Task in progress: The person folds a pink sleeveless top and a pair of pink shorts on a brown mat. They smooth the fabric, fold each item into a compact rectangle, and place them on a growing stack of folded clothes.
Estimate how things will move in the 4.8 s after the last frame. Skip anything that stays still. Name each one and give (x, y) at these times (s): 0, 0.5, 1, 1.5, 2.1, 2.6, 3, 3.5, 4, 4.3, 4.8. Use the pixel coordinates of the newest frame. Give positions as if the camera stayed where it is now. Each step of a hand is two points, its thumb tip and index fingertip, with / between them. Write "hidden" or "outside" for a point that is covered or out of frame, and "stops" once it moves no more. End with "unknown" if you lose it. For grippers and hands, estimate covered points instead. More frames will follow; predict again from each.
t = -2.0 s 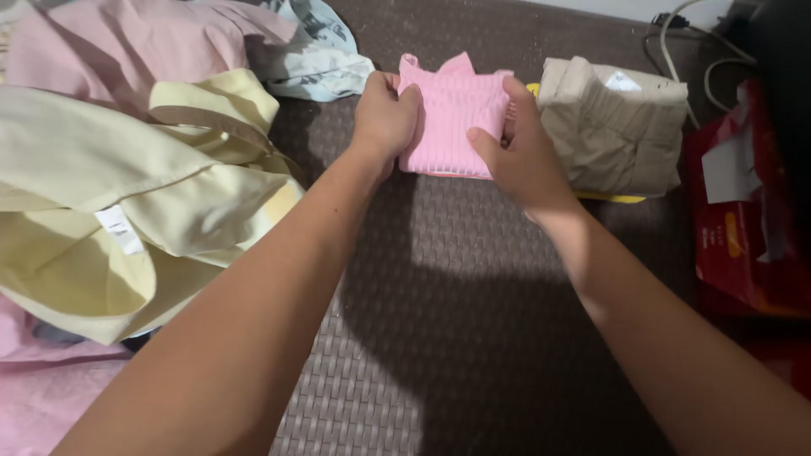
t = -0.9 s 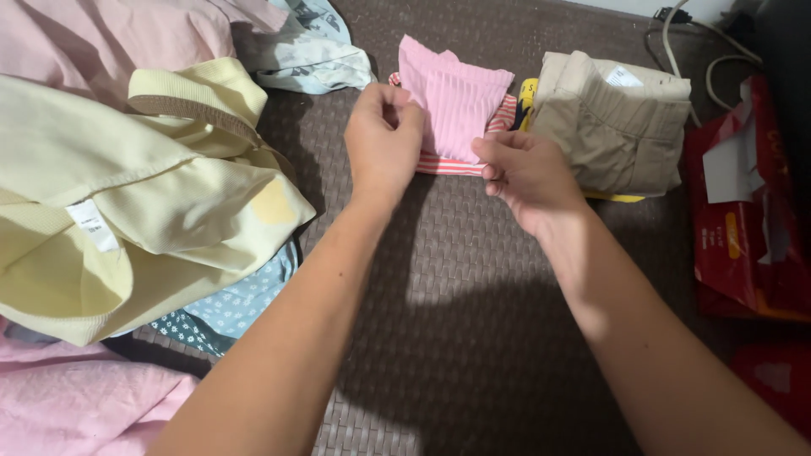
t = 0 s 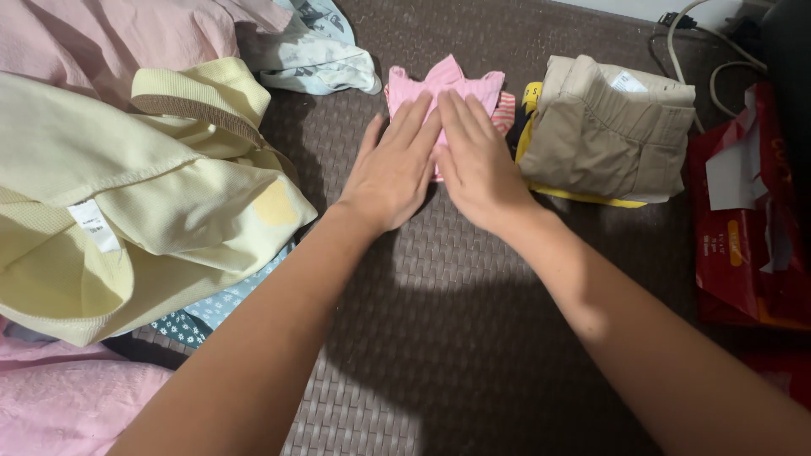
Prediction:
pink shirt with white trim: (63, 399) (63, 399) (63, 399) (63, 399) (187, 412) outside hidden outside outside outside outside
left hand: (433, 160)/(439, 106) (434, 163)/(425, 111) (377, 255)/(375, 188) (115, 361)/(113, 324) (82, 392)/(85, 373) unknown
right hand: (439, 150)/(445, 96) (443, 156)/(469, 109) (438, 210)/(446, 167) (378, 325)/(369, 290) outside/(147, 390) outside unknown

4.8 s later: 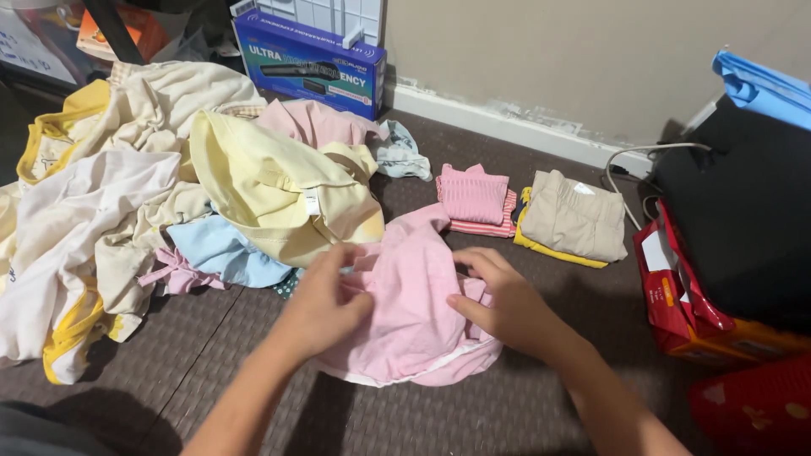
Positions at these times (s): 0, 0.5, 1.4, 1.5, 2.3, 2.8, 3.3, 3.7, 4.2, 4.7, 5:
pink shirt with white trim: (408, 304) (403, 294) (399, 229) (406, 236) (394, 160) (459, 194) (419, 198) (341, 149) (344, 130) (329, 140) (334, 158)
left hand: (370, 300)/(358, 260) (399, 225)/(392, 229) (128, 15)/(166, 35) (133, 11)/(169, 32) outside (361, 142)/(374, 140) (453, 185)/(440, 153) (288, 26)/(325, 18) outside (155, 60)/(160, 31) (196, 6)/(246, 22)
right hand: (452, 304)/(455, 266) (450, 252)/(443, 247) (553, 178)/(534, 184) (564, 179)/(540, 188) (582, 123)/(565, 125) (520, 67)/(503, 76) (456, 169)/(430, 135) (444, 254)/(413, 209) (446, 161)/(431, 143) (667, 124)/(644, 101) (619, 156)/(628, 143)

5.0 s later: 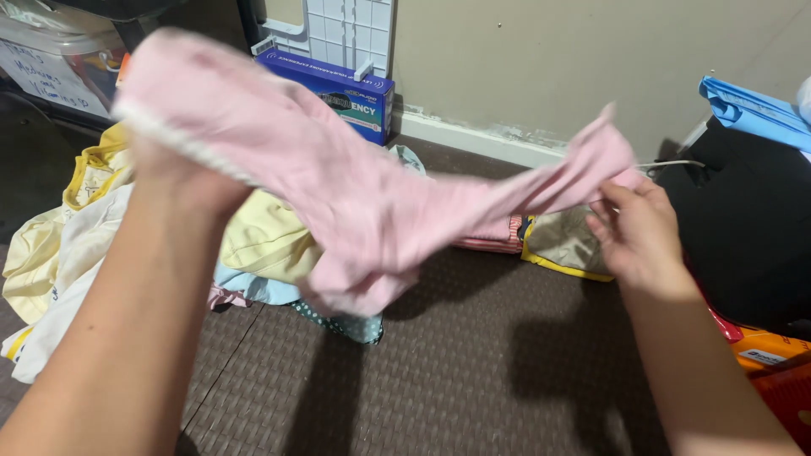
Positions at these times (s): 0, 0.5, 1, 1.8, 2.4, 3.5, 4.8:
pink shirt with white trim: (342, 184) (398, 212) (379, 306) (359, 302) (415, 163) (410, 232) (431, 276)
left hand: (229, 58)/(269, 71) (389, 135)/(387, 124) (320, 272)/(336, 264) (341, 239)/(344, 213) (453, 102)/(456, 66) (286, 175)/(286, 160) (264, 187)/(264, 158)
right hand: (603, 178)/(612, 167) (484, 174)/(476, 132) (474, 243)/(483, 199) (368, 371)/(359, 358) (421, 188)/(434, 143) (562, 139)/(554, 107) (637, 120)/(617, 111)

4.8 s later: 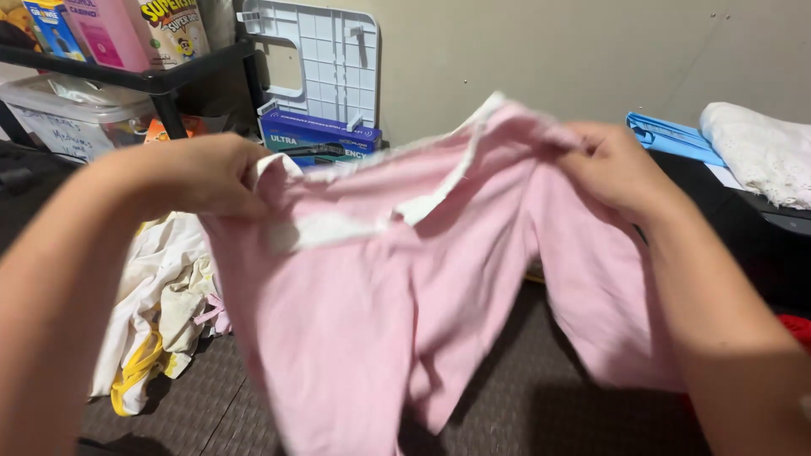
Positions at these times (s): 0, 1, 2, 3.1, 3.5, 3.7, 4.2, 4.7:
pink shirt with white trim: (405, 285) (410, 294) (432, 314) (409, 367) (406, 361) (409, 348) (400, 337) (419, 335)
left hand: (267, 218)/(267, 197) (280, 188)/(290, 179) (309, 285)/(323, 276) outside/(451, 430) outside/(489, 442) (443, 423)/(455, 395) (425, 426)/(402, 413) (406, 418)/(420, 388)
right hand: (553, 155)/(539, 149) (587, 132)/(576, 153) (467, 175)/(489, 132) (560, 340)/(572, 322) (552, 326)/(560, 294) (543, 329)/(533, 294) (549, 279)/(548, 279) (558, 278)/(555, 282)

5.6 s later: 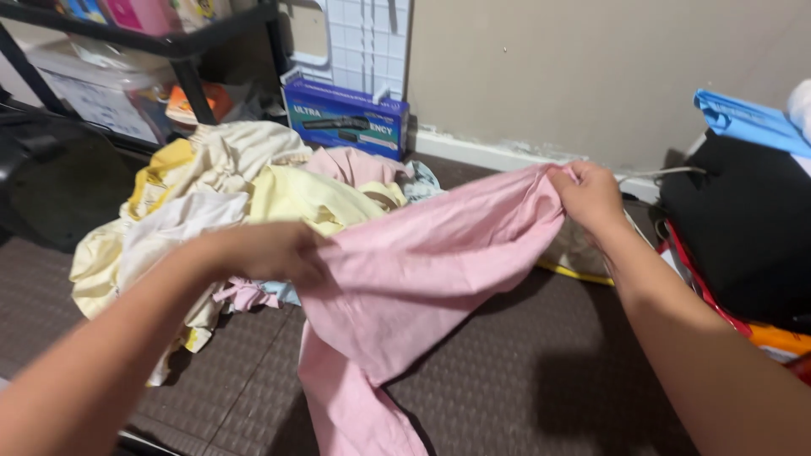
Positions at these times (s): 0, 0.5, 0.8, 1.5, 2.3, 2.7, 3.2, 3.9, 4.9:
pink shirt with white trim: (412, 279) (363, 182) (337, 175) (361, 206) (392, 261) (447, 355) (447, 355) (447, 354) (465, 298)
left hand: (322, 291)/(335, 283) (215, 4)/(237, 19) outside (168, 120)/(183, 126) (437, 371)/(444, 357) (424, 346)/(432, 335) outside/(345, 396) (372, 315)/(386, 322) (398, 261)/(406, 262)
right hand: (551, 171)/(551, 179) (586, 61)/(577, 69) (561, 72)/(554, 69) (586, 39)/(578, 58) (567, 180)/(564, 174) (566, 343)/(538, 325) outside/(553, 437) (642, 329)/(612, 340) (575, 330)/(557, 332)

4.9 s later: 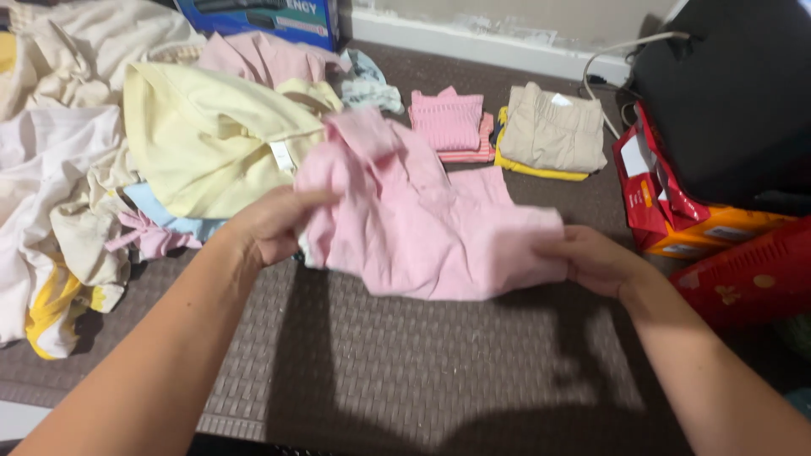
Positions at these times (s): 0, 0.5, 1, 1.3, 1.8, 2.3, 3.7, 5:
pink shirt with white trim: (424, 222) (422, 180) (435, 128) (447, 59) (442, 173) (421, 173) (421, 299) (423, 300)
left hand: (339, 191)/(351, 190) (209, 82)/(243, 98) outside outside (254, 4)/(252, 12) (219, 146)/(240, 154) (305, 299)/(308, 288) (350, 313)/(360, 266)
right hand: (541, 242)/(522, 245) (621, 126)/(594, 126) (738, 12)/(698, 8) outside (645, 64)/(620, 68) (644, 158)/(612, 161) (579, 263)/(570, 253) (440, 230)/(426, 225)

